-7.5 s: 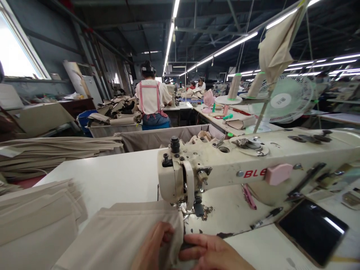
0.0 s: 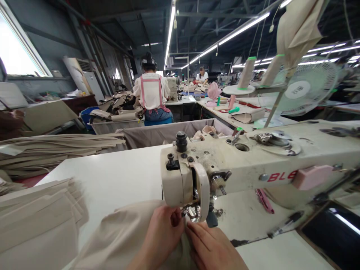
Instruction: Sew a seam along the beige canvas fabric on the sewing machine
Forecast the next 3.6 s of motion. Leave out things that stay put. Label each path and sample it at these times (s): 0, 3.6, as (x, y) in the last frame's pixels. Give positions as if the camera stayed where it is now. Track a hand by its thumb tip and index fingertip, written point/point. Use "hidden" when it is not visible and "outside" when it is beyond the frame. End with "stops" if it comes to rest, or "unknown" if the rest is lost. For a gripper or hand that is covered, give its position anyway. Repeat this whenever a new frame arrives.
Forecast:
beige canvas fabric piece: (134, 235) (133, 218)
left hand: (180, 221)/(182, 227) (178, 229)/(186, 229)

